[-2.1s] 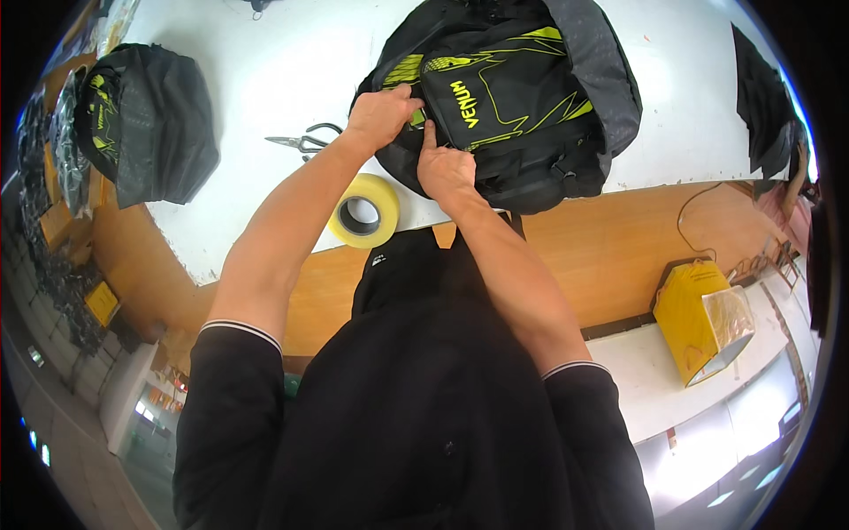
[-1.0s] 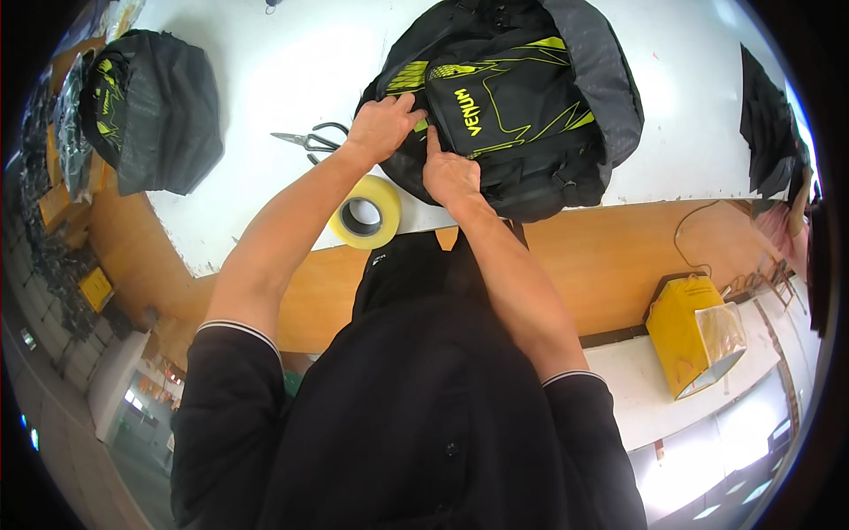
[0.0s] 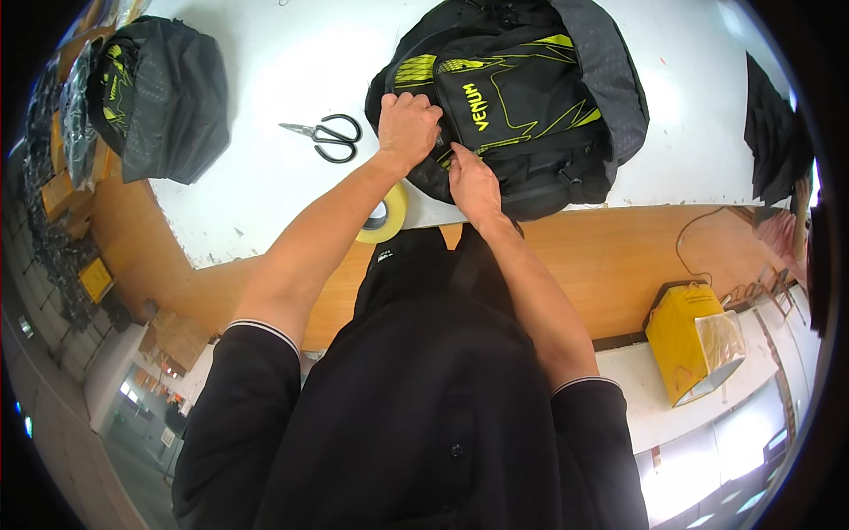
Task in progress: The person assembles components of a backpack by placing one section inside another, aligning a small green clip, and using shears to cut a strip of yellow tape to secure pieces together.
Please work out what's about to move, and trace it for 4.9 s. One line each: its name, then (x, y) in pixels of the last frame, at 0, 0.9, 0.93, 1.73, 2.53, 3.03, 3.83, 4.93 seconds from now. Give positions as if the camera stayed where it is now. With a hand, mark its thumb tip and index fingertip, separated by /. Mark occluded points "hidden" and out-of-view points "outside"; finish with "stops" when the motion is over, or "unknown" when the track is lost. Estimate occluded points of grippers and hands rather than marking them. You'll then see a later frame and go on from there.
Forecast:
left hand: (436, 126)/(437, 116) (429, 131)/(438, 128) (428, 132)/(437, 129) (418, 120)/(415, 117) (419, 119)/(415, 118) (417, 121)/(409, 122) (416, 118)/(408, 117) (414, 113)/(413, 113)
right hand: (456, 159)/(456, 141) (452, 154)/(456, 142) (451, 154)/(455, 142) (438, 124)/(441, 117) (442, 148)/(437, 124) (444, 144)/(435, 122) stops

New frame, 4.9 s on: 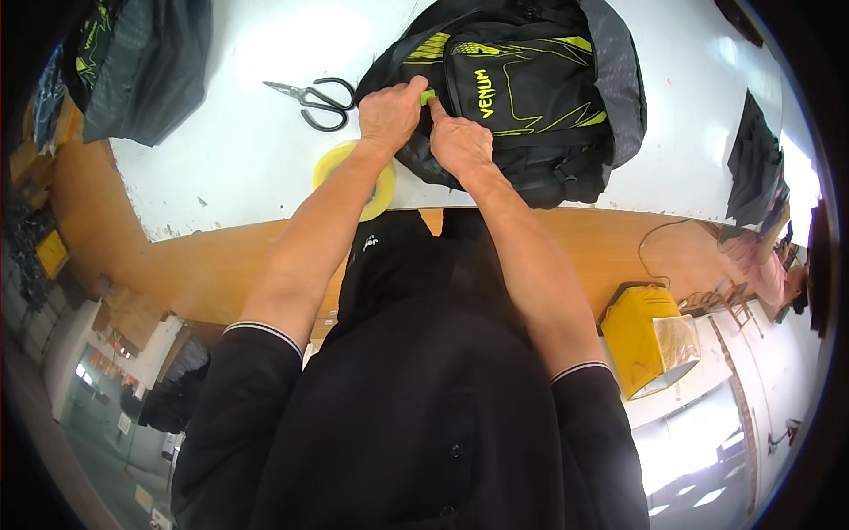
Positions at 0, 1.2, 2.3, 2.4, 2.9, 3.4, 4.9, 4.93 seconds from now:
black and green backpack: (508, 93) (503, 92) (497, 84) (493, 84) (482, 80) (579, 111) hidden hidden
left hand: (415, 89)/(414, 88) (421, 105)/(418, 90) (385, 82)/(333, 71) (391, 85)/(335, 78) (375, 85)/(323, 77) (395, 77)/(320, 48) unknown
right hand: (448, 127)/(438, 99) (444, 127)/(432, 97) (621, 92)/(634, 97) (616, 89)/(633, 94) (614, 92)/(615, 91) (723, 169)/(718, 164) (715, 501)/(713, 493) (715, 500)/(714, 493)

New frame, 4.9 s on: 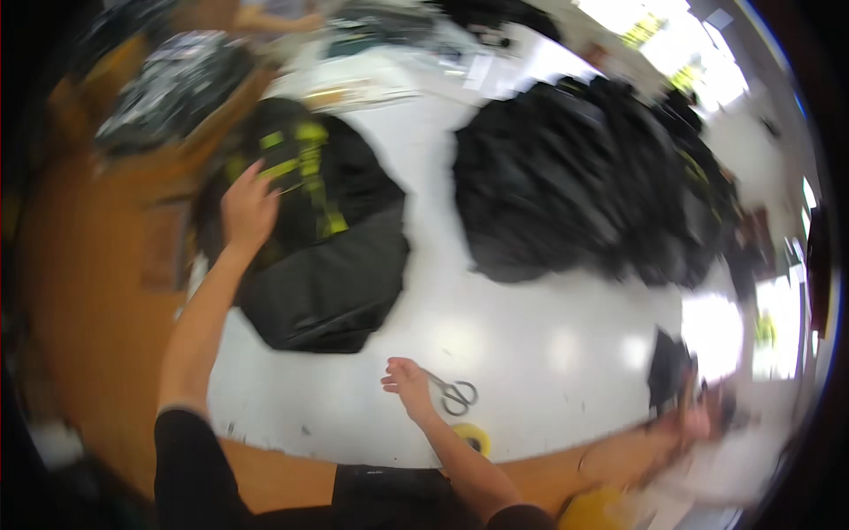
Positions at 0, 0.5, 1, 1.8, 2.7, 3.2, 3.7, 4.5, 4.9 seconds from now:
black and green backpack: (305, 225) (354, 253) (354, 253) (354, 253) (354, 253) (354, 253) hidden hidden hidden
black and green backpack: hidden hidden (751, 184) (747, 172) (663, 407) (623, 419) (418, 199) (368, 257) (369, 265)
left hand: (272, 190)/(269, 171) (291, 420)/(284, 402) (358, 515)/(351, 509) (451, 519)/(447, 517) (630, 299)/(655, 303) (548, 403)/(586, 384) unknown
right hand: (392, 362)/(388, 360) (645, 435)/(637, 426) (751, 229)/(731, 226) (762, 230)/(759, 222) (654, 477)/(648, 448) (673, 437)/(666, 416) (636, 367)/(591, 334) (655, 323)/(645, 314) (754, 221)/(757, 214)

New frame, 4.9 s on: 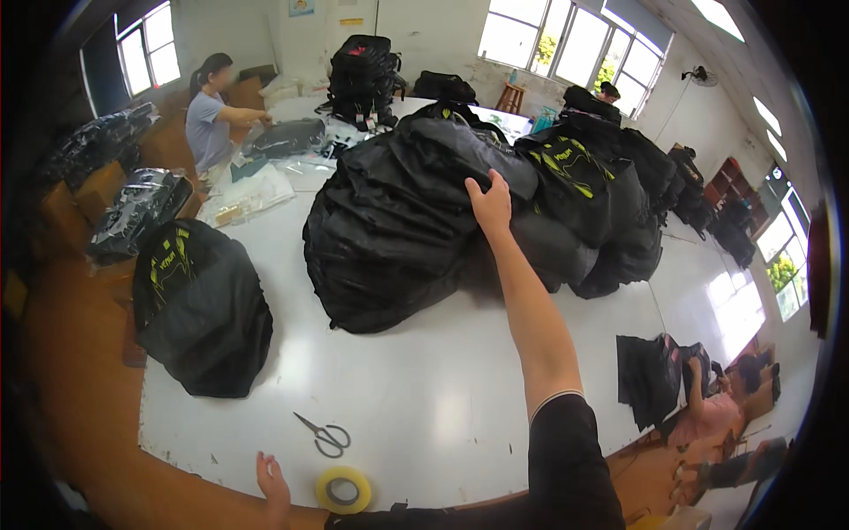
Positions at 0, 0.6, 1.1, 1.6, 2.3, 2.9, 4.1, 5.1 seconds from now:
black and green backpack: (471, 143) (461, 133) (499, 208) (492, 235) (456, 376) (449, 427) (440, 431) (439, 417)
left hand: (271, 460)/(270, 454) (308, 481)/(311, 481) (388, 241)/(394, 246) (447, 173)/(444, 135) (364, 359)/(363, 353) (386, 412)/(368, 396) (372, 431)/(352, 413) (327, 494)/(332, 493)
right hand: (467, 177)/(494, 166) (470, 136)/(482, 130) (549, 308)/(553, 281) (537, 338)/(536, 320) (548, 437)/(539, 427) (478, 440)/(495, 422) (530, 420)/(535, 409) (334, 438)/(340, 420)

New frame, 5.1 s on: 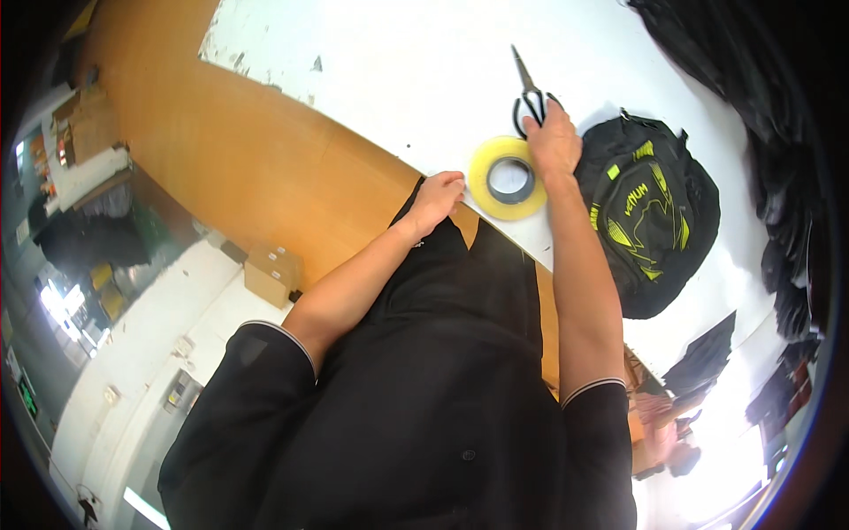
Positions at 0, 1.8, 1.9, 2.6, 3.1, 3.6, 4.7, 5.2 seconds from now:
black-handled shears: (529, 90) (500, 142) (497, 147) (516, 178) (557, 200) (584, 194) hidden hidden
yellow tape roll: (508, 178) (487, 185) (484, 188) (487, 214) (504, 215) (509, 187) (519, 200) (528, 208)
left hand: (464, 178)/(463, 175) (453, 183)/(508, 192) (449, 185)/(504, 189) (452, 182)/(507, 190) (465, 183)/(521, 196) (438, 184)/(466, 176) (483, 238)/(461, 204) (507, 275)/(484, 220)
right hand: (528, 117)/(549, 103) (519, 158)/(522, 137) (515, 164)/(519, 143) (525, 207)/(527, 181) (547, 209)/(550, 188) (574, 167)/(554, 160) (578, 168)/(545, 147) (568, 170)/(525, 152)

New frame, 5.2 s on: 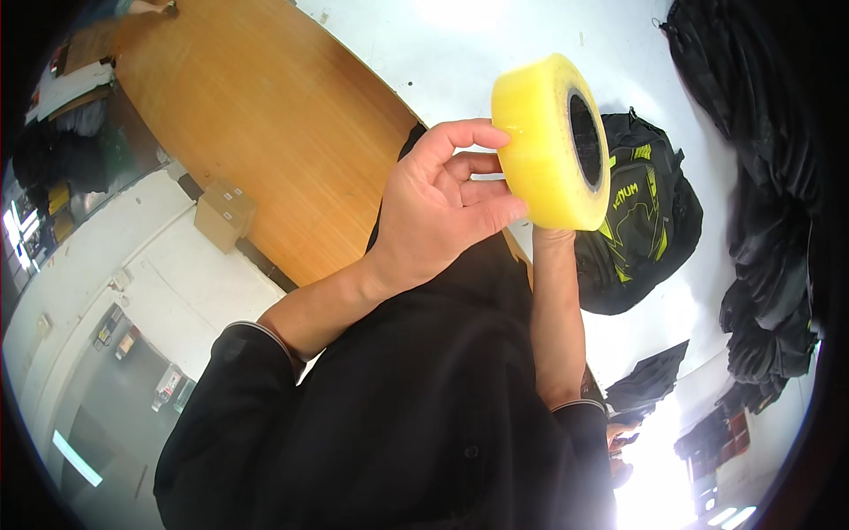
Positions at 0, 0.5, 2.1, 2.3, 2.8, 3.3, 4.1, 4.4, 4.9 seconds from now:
black-handled shears: hidden hidden (570, 169) (572, 171) (575, 151) (549, 123) (526, 123) (524, 119) (532, 119)
yellow tape roll: (552, 143) (536, 129) (516, 123) (518, 127) (514, 126) (480, 119) (477, 133) (477, 132) (485, 135)
left hand: (523, 202)/(507, 137) (493, 153)/(488, 133) (437, 92)/(441, 89) (427, 90)/(434, 90) (433, 98)/(441, 87) (429, 118)/(426, 107) (431, 138)/(436, 157) (437, 148)/(448, 157) (440, 149)/(451, 156)
right hand: (579, 140)/(540, 110) (578, 145)/(557, 117) (563, 142)/(553, 117) (566, 144)/(556, 120) (562, 141)/(552, 117) (542, 118)/(523, 114) (505, 140)/(525, 141) (498, 140)/(524, 142) (507, 138)/(528, 139)

